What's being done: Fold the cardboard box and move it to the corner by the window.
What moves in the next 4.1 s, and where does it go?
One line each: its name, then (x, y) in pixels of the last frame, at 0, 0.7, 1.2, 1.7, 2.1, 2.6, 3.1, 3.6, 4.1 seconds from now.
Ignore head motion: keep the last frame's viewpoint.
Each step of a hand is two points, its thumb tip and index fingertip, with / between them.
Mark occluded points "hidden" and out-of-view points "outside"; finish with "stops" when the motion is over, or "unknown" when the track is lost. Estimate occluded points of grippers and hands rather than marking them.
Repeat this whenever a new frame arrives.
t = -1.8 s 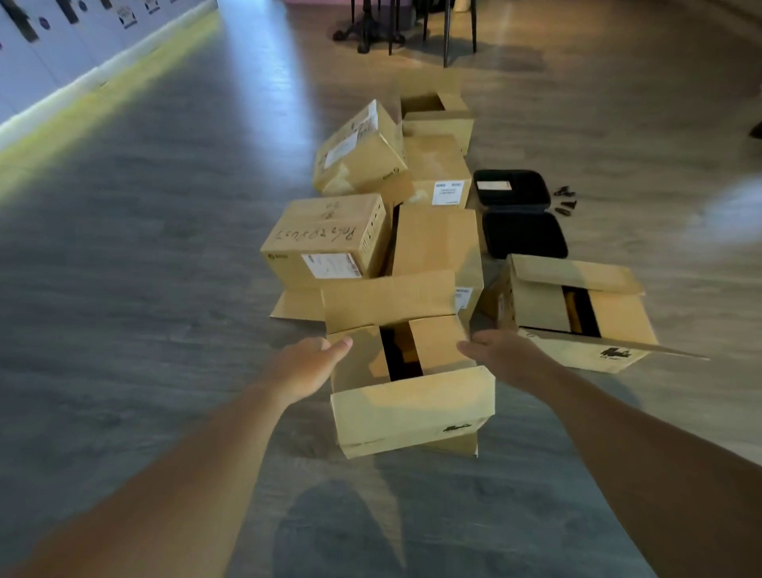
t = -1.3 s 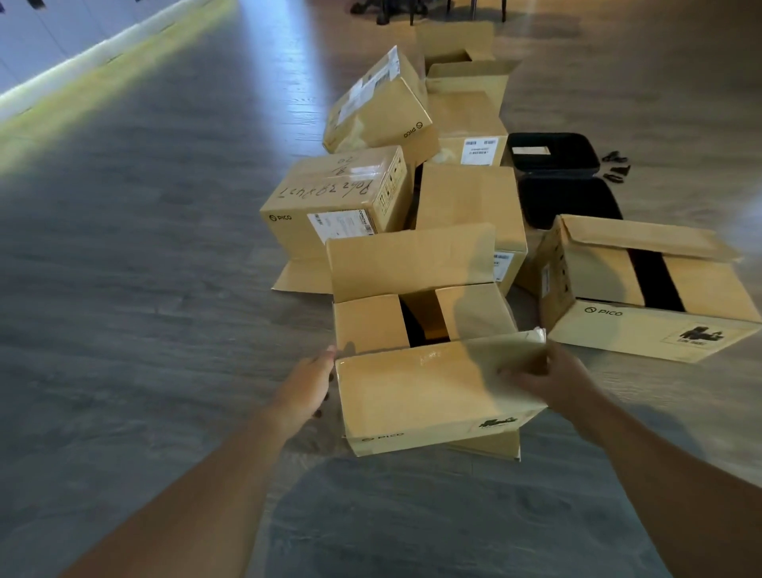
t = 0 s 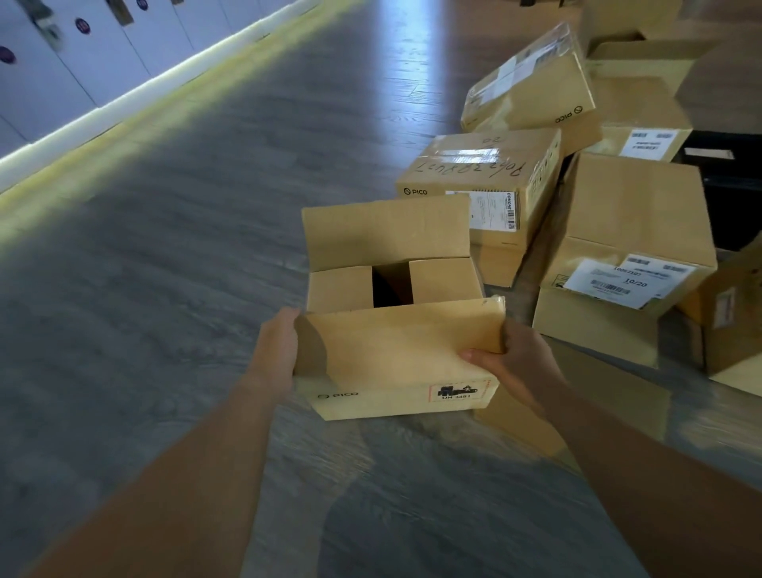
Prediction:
brown PICO cardboard box: (395, 328) (398, 324) (395, 318) (391, 309) (398, 314) (394, 320) (361, 321) (353, 327) (347, 314)
flat cardboard sheet: (580, 402) (580, 402) (580, 402) (580, 402) (580, 402) (580, 402) (580, 402) (580, 402) (595, 410)
left hand: (299, 310)/(323, 319) (342, 384)/(339, 345) (376, 376)/(382, 363) (325, 341)/(329, 348) (314, 355)/(291, 335) (344, 370)/(321, 363) (341, 362)/(327, 352) (508, 372)/(504, 352) (503, 413)/(493, 402)
right hand: (461, 351)/(482, 341) (519, 379)/(475, 359) (397, 390)/(394, 357) (454, 348)/(455, 314) (529, 338)/(531, 313) (460, 363)/(467, 335) (436, 370)/(443, 334) (548, 386)/(560, 359) (632, 475)/(636, 465)

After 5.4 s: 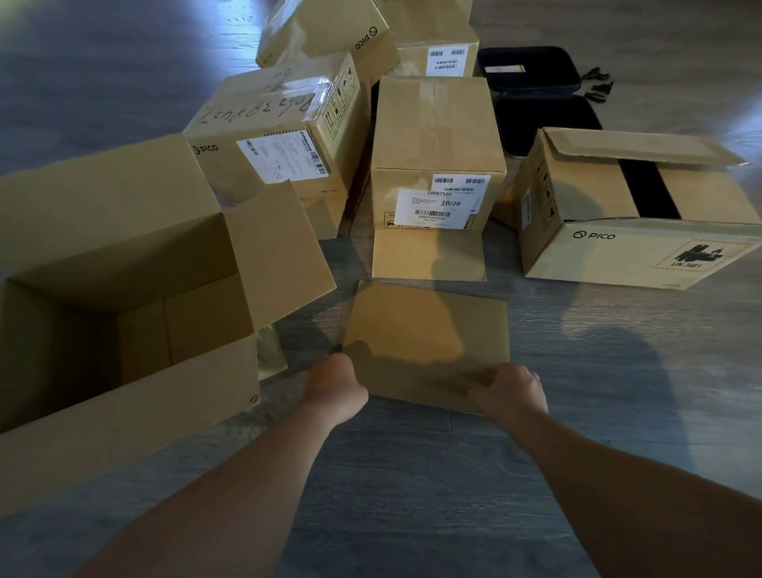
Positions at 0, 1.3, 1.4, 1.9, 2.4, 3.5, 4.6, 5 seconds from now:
brown PICO cardboard box: (125, 328) (125, 328) (125, 328) (125, 328) (165, 323) (159, 303) (198, 330) (259, 349)
flat cardboard sheet: (425, 347) (278, 220) (215, 241) (109, 325) (171, 333) hidden hidden hidden
left hand: (352, 387)/(348, 386) (182, 295)/(170, 299) (129, 323)/(117, 330) (20, 416)/(6, 430) (40, 398)/outside (27, 385)/(63, 348) (111, 369)/(92, 362) (158, 389)/(148, 358)
right hand: (477, 392)/(489, 384) (351, 264)/(372, 240) (297, 270)/(318, 246) (190, 344)/(202, 322) (242, 331)/(273, 326) (273, 311)/(247, 292) (296, 318)/(294, 323) (328, 275)/(352, 255)

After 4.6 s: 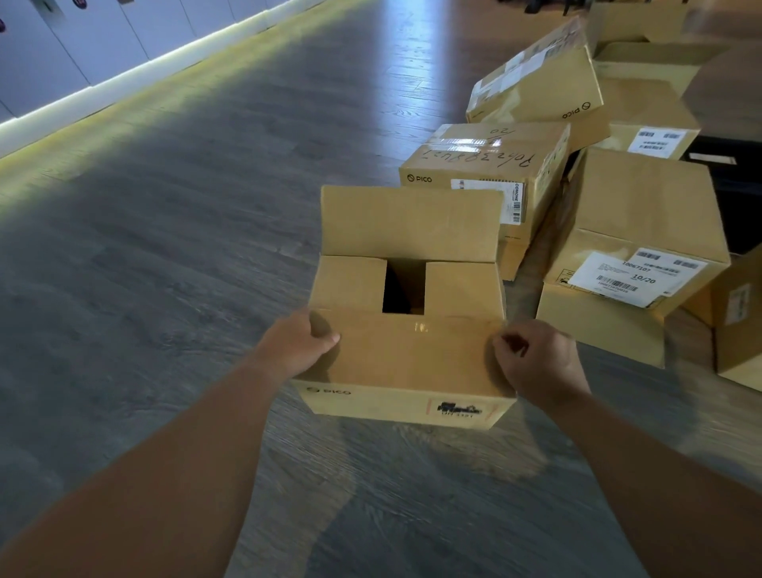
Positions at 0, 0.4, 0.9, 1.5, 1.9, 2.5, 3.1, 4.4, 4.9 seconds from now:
brown PICO cardboard box: (407, 324) (454, 356) (470, 353) (476, 344) (482, 127) hidden hidden outside outside
left hand: (337, 332)/(317, 322) (370, 361)/(359, 333) (390, 344)/(358, 294) (401, 319)/(393, 286) (366, 143)/(350, 116) unknown
right hand: (499, 341)/(496, 345) (532, 312)/(553, 300) (545, 320)/(556, 290) (530, 330)/(541, 301) (551, 153)/(571, 120) unknown

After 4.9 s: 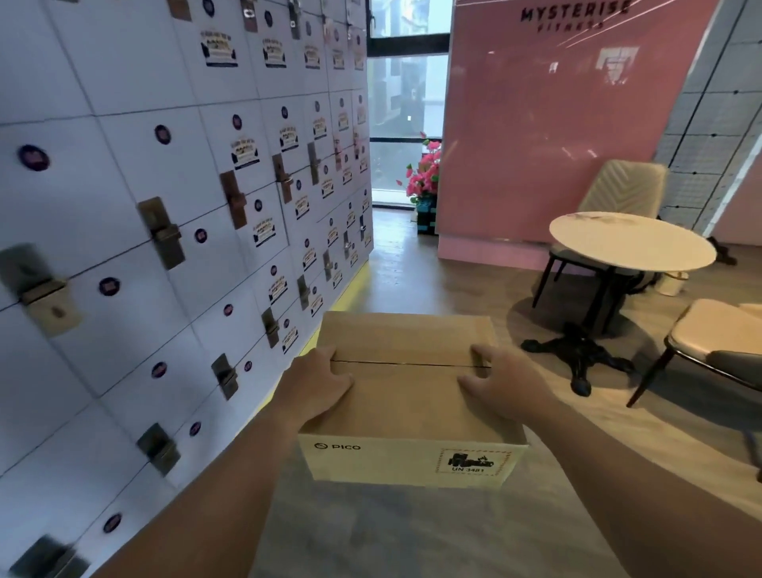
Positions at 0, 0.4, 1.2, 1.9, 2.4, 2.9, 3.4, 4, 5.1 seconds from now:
brown PICO cardboard box: (411, 397) (420, 273) (407, 190) (411, 162) (403, 152) (401, 143) (389, 140) (379, 145) (370, 194)
left hand: (354, 364)/(349, 353) (386, 260)/(378, 251) (389, 184)/(386, 183) (396, 161)/(394, 161) (391, 150)/(388, 150) (389, 143)/(387, 143) (379, 139)/(376, 139) (369, 145)/(368, 144) (361, 194)/(360, 194)
right hand: (457, 366)/(471, 344) (450, 260)/(458, 251) (424, 183)/(431, 180) (422, 160)/(426, 158) (413, 149)/(418, 147) (409, 142)/(412, 141) (397, 138)/(399, 137) (387, 145)/(389, 145) (377, 195)/(380, 195)

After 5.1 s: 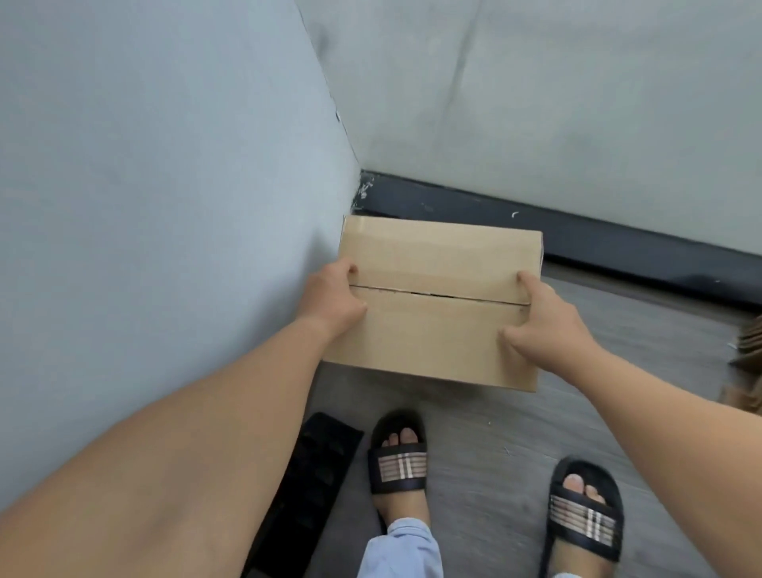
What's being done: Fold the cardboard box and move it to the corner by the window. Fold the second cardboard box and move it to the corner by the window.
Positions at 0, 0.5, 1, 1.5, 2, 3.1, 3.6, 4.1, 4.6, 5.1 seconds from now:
brown PICO cardboard box: (438, 301) (423, 283) (471, 322) (471, 322) hidden hidden hidden hidden hidden hidden
left hand: (361, 303)/(356, 272) (341, 282)/(344, 254) (518, 246)/(442, 188) unknown
right hand: (506, 329)/(518, 279) (486, 317)/(504, 268) outside unknown

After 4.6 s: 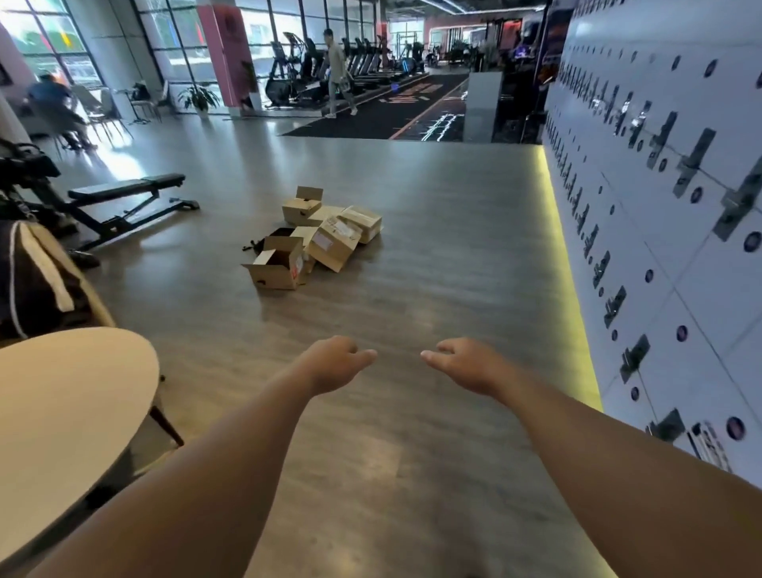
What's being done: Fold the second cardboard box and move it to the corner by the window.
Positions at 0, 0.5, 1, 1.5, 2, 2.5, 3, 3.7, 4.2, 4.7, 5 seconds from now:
left hand: (377, 351)/(359, 369) (397, 238)/(386, 252) (386, 183)/(377, 193) (399, 159)/(392, 168) (399, 140)/(393, 150) (399, 130)/(395, 138) (388, 121)/(385, 128) (352, 118)/(350, 126) (326, 119)/(325, 125) (302, 133)/(301, 140) (298, 144)/(300, 150)
right hand: (418, 354)/(437, 347) (420, 239)/(431, 242) (407, 184)/(415, 189) (415, 158)/(420, 164) (413, 138)/(416, 146) (413, 129)/(417, 134) (400, 120)/(402, 126) (362, 116)/(362, 121) (331, 114)/(329, 119) (302, 126)/(298, 131) (293, 139)/(289, 145)

